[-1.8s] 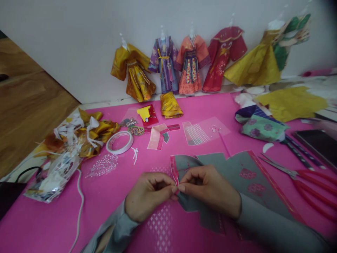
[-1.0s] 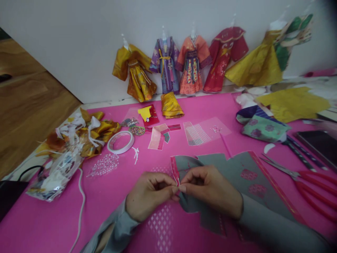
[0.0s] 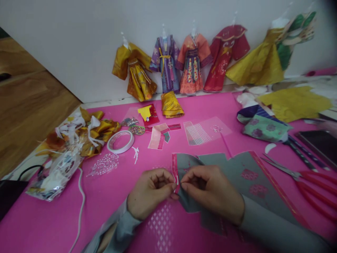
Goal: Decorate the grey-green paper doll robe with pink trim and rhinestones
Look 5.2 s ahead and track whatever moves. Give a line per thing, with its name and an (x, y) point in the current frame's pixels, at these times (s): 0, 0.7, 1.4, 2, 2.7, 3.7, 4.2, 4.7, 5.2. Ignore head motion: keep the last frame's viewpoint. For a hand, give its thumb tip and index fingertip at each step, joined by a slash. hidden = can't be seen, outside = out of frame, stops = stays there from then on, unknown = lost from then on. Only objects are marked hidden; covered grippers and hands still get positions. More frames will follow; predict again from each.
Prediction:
thin white tape backing strip: (177, 179) (177, 181) (177, 182) (180, 182) (182, 175) (178, 179) (136, 152) stops
thin white tape backing strip: hidden hidden hidden (172, 191) (164, 192) stops
left hand: (183, 186)/(175, 185) (182, 187)/(177, 191) (183, 189)/(178, 193) (175, 185)/(172, 188) (165, 182)/(165, 187) (174, 180)/(175, 184) (136, 154)/(137, 156) (134, 155)/(134, 158) (154, 163)/(155, 167)
right hand: (184, 185)/(181, 190) (183, 188)/(180, 194) (185, 188)/(182, 195) (188, 184)/(185, 191) (187, 177)/(187, 181) (186, 179)/(184, 183) (186, 178)/(180, 171) (187, 176)/(182, 174) (184, 179)/(181, 169)

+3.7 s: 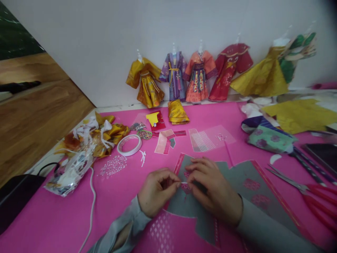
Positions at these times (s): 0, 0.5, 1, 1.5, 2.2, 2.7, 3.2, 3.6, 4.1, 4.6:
thin white tape backing strip: (184, 183) (145, 155) (143, 155) (144, 155) hidden hidden hidden hidden hidden hidden
left hand: (179, 184)/(180, 188) (145, 157)/(145, 159) (142, 158)/(141, 161) (160, 167)/(161, 170) (165, 183)/(166, 184) (165, 183)/(166, 187) (164, 174)/(162, 186) (177, 180)/(172, 192) (176, 191)/(174, 189) (180, 185)/(174, 185)
right hand: (191, 183)/(189, 187) (191, 183)/(185, 176) (192, 181)/(187, 178) (188, 184)/(186, 174) (192, 176)/(190, 164) (191, 178)/(188, 171) (181, 197)/(184, 202) (187, 193)/(186, 199) (183, 204)/(182, 205) (183, 204)/(183, 207)

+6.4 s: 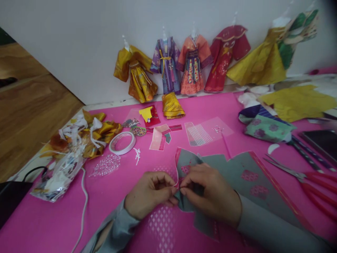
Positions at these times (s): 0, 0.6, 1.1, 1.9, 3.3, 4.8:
left hand: (183, 191)/(175, 191) (186, 193)/(178, 194) (188, 192)/(179, 198) (187, 191)/(178, 192) (189, 195)/(181, 197) (188, 195)/(181, 197)

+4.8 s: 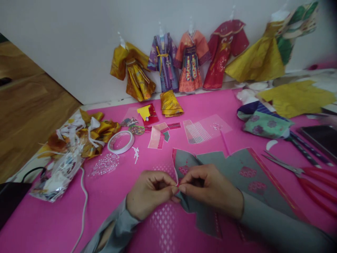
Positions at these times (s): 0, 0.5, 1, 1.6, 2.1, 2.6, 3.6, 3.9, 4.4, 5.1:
thin white tape backing strip: hidden hidden hidden hidden hidden hidden (178, 183) (181, 181) (182, 176) (178, 180)
left hand: (186, 192)/(179, 195) (186, 197)/(179, 194) (189, 199)/(178, 193) (184, 188)/(176, 190) (185, 189)/(176, 190) (185, 185)/(175, 187) (186, 188)/(178, 190) (179, 187)/(172, 189) (164, 190)/(164, 192) (170, 175)/(169, 176)
right hand: (181, 187)/(179, 192) (180, 188)/(179, 192) (181, 187)/(178, 192) (181, 185)/(180, 189) (181, 185)/(179, 189) (183, 184)/(182, 190) (183, 186)/(185, 191) (187, 182)/(186, 187) (187, 175)/(187, 179) (184, 179)/(182, 182)

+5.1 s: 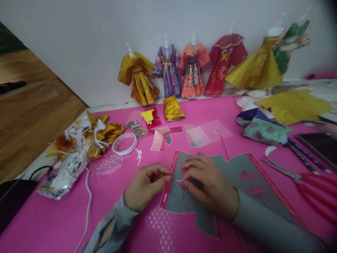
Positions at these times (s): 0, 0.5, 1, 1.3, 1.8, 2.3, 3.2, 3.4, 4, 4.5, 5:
thin white tape backing strip: (180, 181) (177, 179) (139, 154) (139, 154) (138, 155) hidden hidden hidden hidden hidden hidden
short white tape backing strip: (165, 198) (165, 198) (165, 198) (165, 198) (165, 198) (165, 198) (165, 188) (167, 182) (176, 186) (177, 184) (178, 183)
left hand: (172, 176)/(171, 177) (172, 178)/(171, 183) (135, 158)/(137, 160) (136, 159)/(136, 163) (139, 159)/(138, 154) (152, 161)/(152, 161) (164, 179)/(159, 192) (168, 190)/(161, 192) (179, 191)/(178, 196) (180, 186)/(179, 193) (180, 186)/(177, 183)
right hand: (185, 180)/(184, 184) (184, 180)/(182, 182) (186, 176)/(184, 180) (187, 177)/(186, 182) (184, 189)/(184, 192) (188, 174)/(187, 170) (185, 178)/(187, 183) (187, 175)/(188, 180) (183, 189)/(183, 187) (183, 184)/(182, 186) (186, 182)/(185, 188)

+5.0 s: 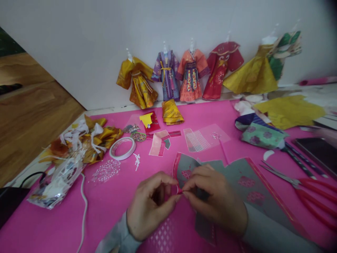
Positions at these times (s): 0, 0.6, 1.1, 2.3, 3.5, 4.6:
left hand: (179, 194)/(176, 190) (175, 190)/(178, 196) stops

